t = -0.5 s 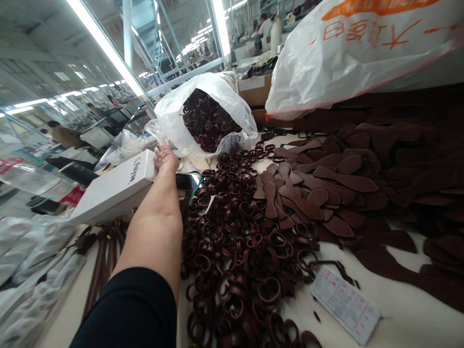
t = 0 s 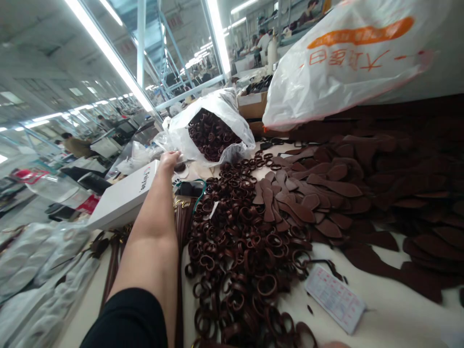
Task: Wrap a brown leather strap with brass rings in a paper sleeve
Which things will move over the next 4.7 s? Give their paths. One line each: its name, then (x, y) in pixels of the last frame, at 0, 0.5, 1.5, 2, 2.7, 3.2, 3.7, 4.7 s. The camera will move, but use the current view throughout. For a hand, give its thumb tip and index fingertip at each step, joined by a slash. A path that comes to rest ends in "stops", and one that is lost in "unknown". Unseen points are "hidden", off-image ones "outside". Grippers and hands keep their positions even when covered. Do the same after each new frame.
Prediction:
white paper sleeve: hidden (102, 149) hidden hidden outside outside outside hidden
left hand: (180, 151)/(180, 155) (82, 153)/(83, 152) unknown

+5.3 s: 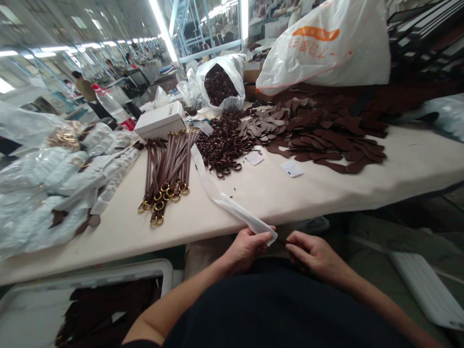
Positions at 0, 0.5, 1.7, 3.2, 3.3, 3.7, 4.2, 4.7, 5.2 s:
brown leather strap with brass rings: (283, 242) (288, 248) (274, 244) (247, 233) (248, 242) (232, 242) (239, 233) (209, 229) (180, 234)
white paper sleeve: (221, 198) (224, 198) (256, 226) (240, 227) (242, 237) (227, 240) (263, 263) (227, 253) (207, 259)
brown leather tab: hidden hidden hidden hidden hidden hidden hidden (276, 149) (265, 150)
left hand: (274, 233)/(274, 229) (274, 232)/(275, 231) (254, 223)/(265, 243) (207, 217)/(232, 210) (190, 206)/(216, 198) (169, 191)/(186, 182) (247, 228)/(255, 233) (213, 222)/(215, 223) (179, 230)/(185, 232)
right hand: (281, 247)/(287, 252) (347, 289)/(338, 292) (324, 283)/(305, 273) (275, 242)/(273, 259) (277, 250)/(276, 267) (270, 237)/(266, 251) (250, 242)/(254, 257) (277, 154)/(278, 148) (266, 155)/(266, 155)

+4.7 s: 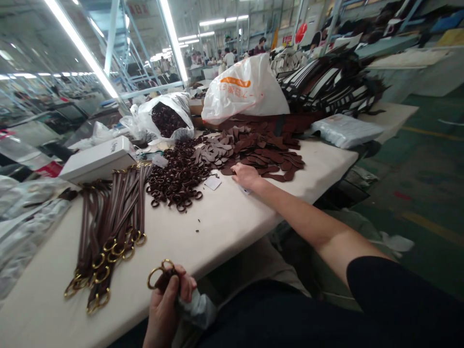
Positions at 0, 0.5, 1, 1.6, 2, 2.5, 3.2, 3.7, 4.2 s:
brown leather strap with brass rings: (171, 285) (130, 313) (130, 328) (169, 277) (197, 263) (199, 261) (196, 261) (198, 262) (208, 261)
white paper sleeve: (199, 309) (173, 332) (177, 342) (193, 314) (209, 300) (210, 298) (209, 298) (211, 297) (218, 293)
brown leather tab: (229, 171) (219, 175) (218, 202) (215, 231) (221, 240) (219, 250) (222, 251) (218, 250) (224, 247)
left hand: (175, 274)/(180, 273) (127, 308)/(139, 304) (122, 337)/(130, 331) (173, 262)/(179, 264) (208, 252)/(207, 254) (211, 250)/(209, 260) (209, 250)/(207, 254) (212, 249)/(212, 254) (217, 259)/(221, 262)
right hand: (230, 175)/(231, 170) (221, 178)/(221, 178) (212, 207)/(217, 204) (211, 233)/(214, 234) (215, 237)/(218, 242) (226, 244)/(221, 245) (224, 246)/(221, 253) (217, 256)/(220, 251) (220, 249)/(226, 255)

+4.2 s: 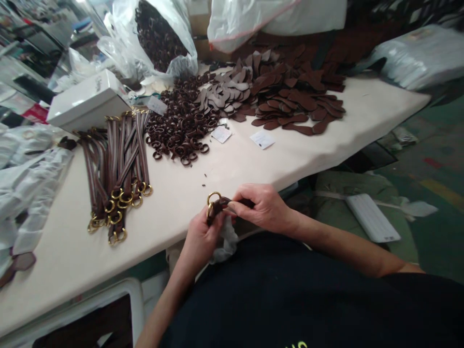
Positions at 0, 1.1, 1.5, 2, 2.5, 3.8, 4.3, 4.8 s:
brown leather strap with brass rings: (215, 215) (231, 244) (234, 244) (230, 245) (230, 244) (239, 220) (179, 222) (166, 210)
white paper sleeve: (225, 242) (231, 244) (234, 244) (234, 243) (233, 241) hidden (179, 222) (166, 210)
brown leather tab: hidden (295, 126) (296, 123) (237, 209) (237, 211) (229, 212) outside outside
left hand: (225, 214)/(229, 216) (209, 208)/(216, 209) (208, 207)/(217, 212) (221, 205)/(224, 223) (223, 209)/(223, 227) (241, 223)/(244, 232) outside/(1, 184) outside/(26, 264)
right hand: (229, 205)/(235, 210) (301, 130)/(298, 131) (301, 125)/(299, 125) (240, 200)/(231, 199) (233, 219)/(233, 209) (232, 209)/(234, 214) (219, 259)/(199, 221) unknown

